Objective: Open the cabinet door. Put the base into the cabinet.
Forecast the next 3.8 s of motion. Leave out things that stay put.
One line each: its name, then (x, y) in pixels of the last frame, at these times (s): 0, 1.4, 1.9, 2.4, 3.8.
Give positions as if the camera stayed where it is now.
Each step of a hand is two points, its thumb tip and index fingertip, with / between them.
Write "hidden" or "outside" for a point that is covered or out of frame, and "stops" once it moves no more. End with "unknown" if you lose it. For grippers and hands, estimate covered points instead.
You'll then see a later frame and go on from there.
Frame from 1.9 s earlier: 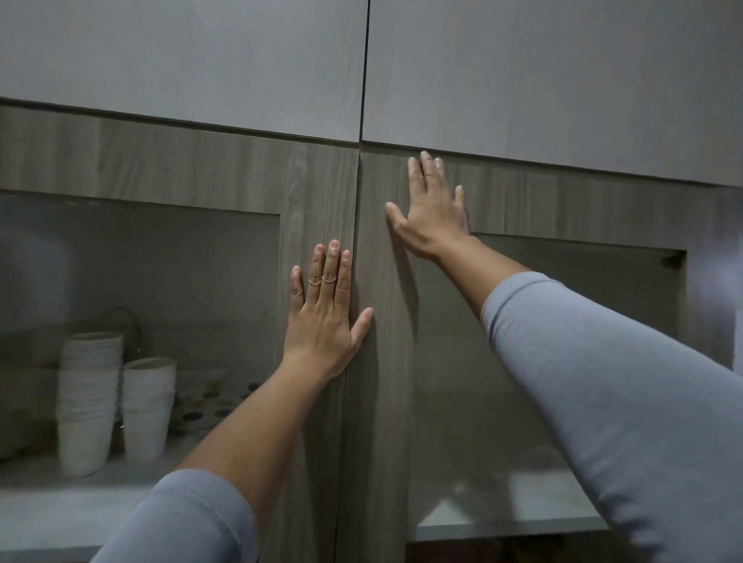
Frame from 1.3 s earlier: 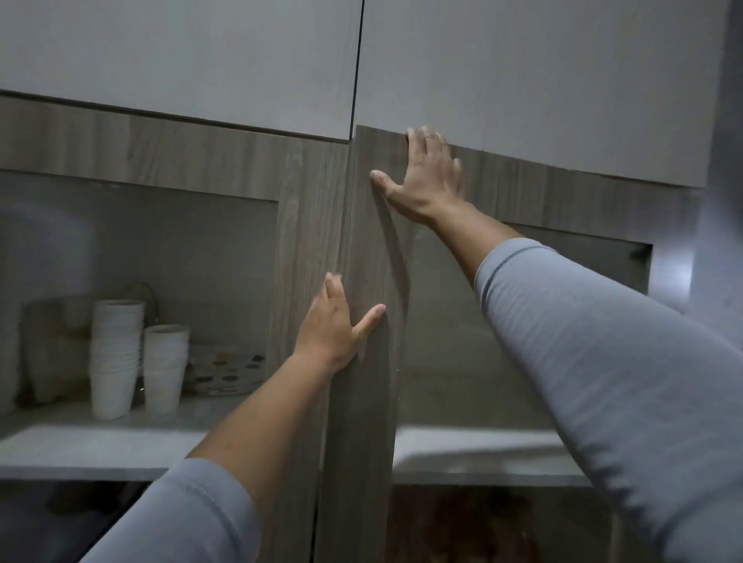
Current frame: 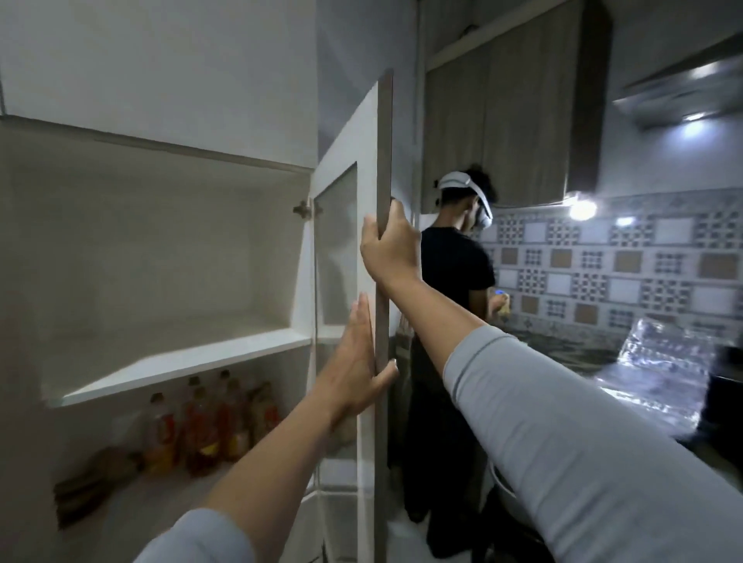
wood-framed glass cabinet door: (346, 337) (380, 339) (370, 328) stops
left hand: (399, 357)/(362, 288) (502, 351)/(494, 312) (395, 360)/(374, 321) (99, 459)/(38, 406) unknown
right hand: (372, 215)/(375, 214) (512, 281)/(529, 258) (428, 312)/(435, 285) (200, 378)/(213, 346) outside

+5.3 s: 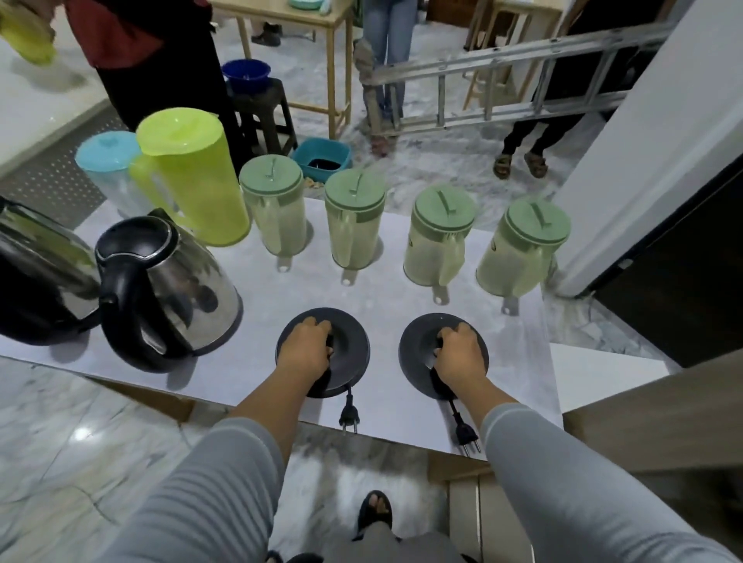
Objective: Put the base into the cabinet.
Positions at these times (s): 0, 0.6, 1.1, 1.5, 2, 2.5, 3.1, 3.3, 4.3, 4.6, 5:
round black kettle base: (324, 351) (319, 339) (338, 428) outside hidden hidden hidden hidden hidden hidden hidden
round black kettle base: (442, 355) (447, 384) outside outside hidden hidden hidden hidden hidden hidden hidden
left hand: (324, 343)/(324, 330) (317, 335)/(328, 321) (335, 428)/(359, 411) outside unknown
right hand: (443, 350)/(444, 339) (433, 382)/(456, 369) outside outside unknown

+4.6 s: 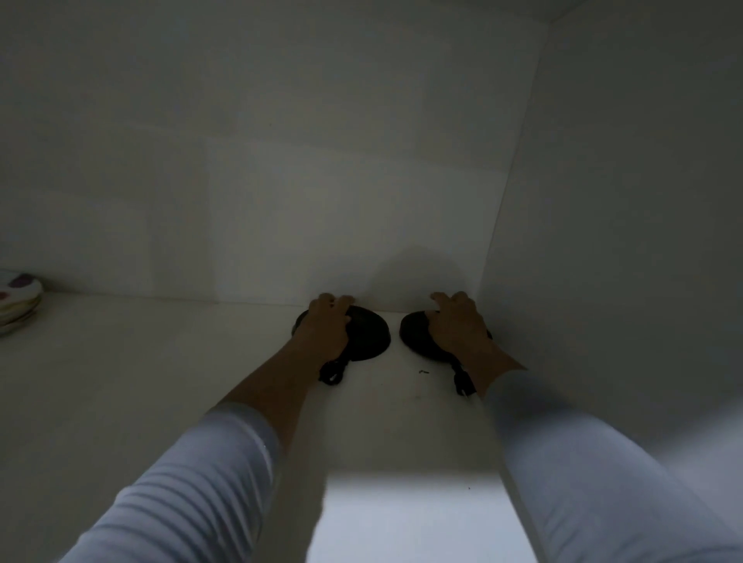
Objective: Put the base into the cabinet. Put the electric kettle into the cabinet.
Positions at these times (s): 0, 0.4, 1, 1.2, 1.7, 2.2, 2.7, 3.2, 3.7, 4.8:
left hand: (342, 317)/(349, 295) (298, 318)/(292, 288) (105, 446)/(83, 352) outside unknown
right hand: (429, 309)/(434, 291) (382, 318)/(406, 294) (273, 425)/(328, 363) outside/(258, 429) unknown

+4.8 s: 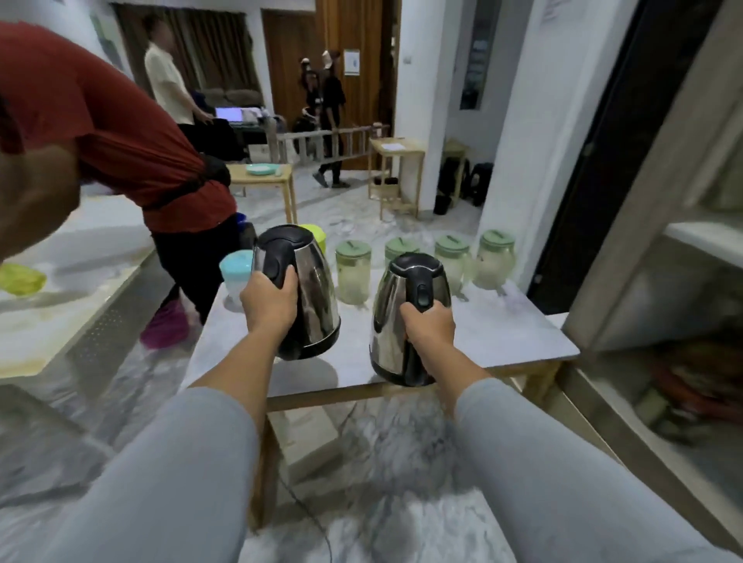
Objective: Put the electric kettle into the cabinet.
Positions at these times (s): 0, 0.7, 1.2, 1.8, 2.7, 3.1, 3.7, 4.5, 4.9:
steel electric kettle with black handle: (296, 291) (665, 361) hidden hidden hidden hidden hidden hidden hidden
steel electric kettle with black handle: (410, 318) outside hidden hidden hidden hidden hidden hidden hidden
left hand: (287, 266)/(269, 281) (722, 316)/(660, 328) unknown
right hand: (402, 304)/(404, 309) outside unknown

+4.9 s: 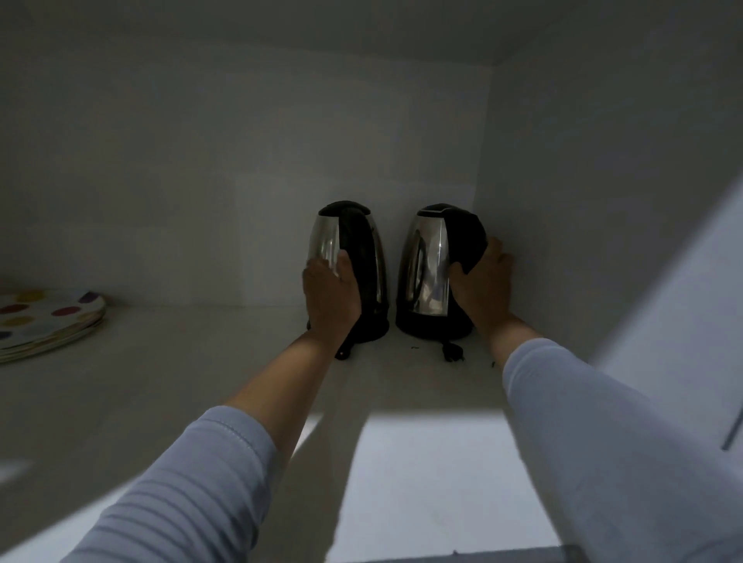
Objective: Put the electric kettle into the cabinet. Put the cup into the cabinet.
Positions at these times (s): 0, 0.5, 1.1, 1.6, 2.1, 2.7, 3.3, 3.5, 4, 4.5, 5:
left hand: (338, 251)/(329, 267) (263, 302)/(254, 293) (15, 365)/(3, 324) unknown
right hand: (453, 263)/(485, 244) (400, 312)/(428, 303) (252, 365)/(288, 331) outside unknown

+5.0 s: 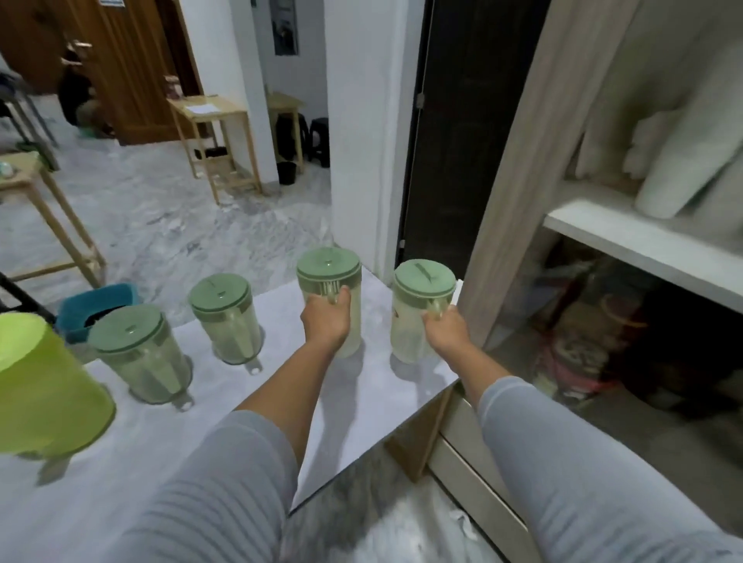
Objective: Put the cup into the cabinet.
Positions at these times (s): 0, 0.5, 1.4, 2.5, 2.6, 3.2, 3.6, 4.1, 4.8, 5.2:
translucent cup with green lid: (330, 300) (410, 344) hidden outside outside outside outside outside outside outside
translucent cup with green lid: (420, 311) (551, 403) hidden hidden outside outside outside outside outside outside
left hand: (342, 286)/(344, 310) (443, 342)/(415, 356) unknown
right hand: (427, 313)/(443, 313) (572, 408)/(587, 409) unknown

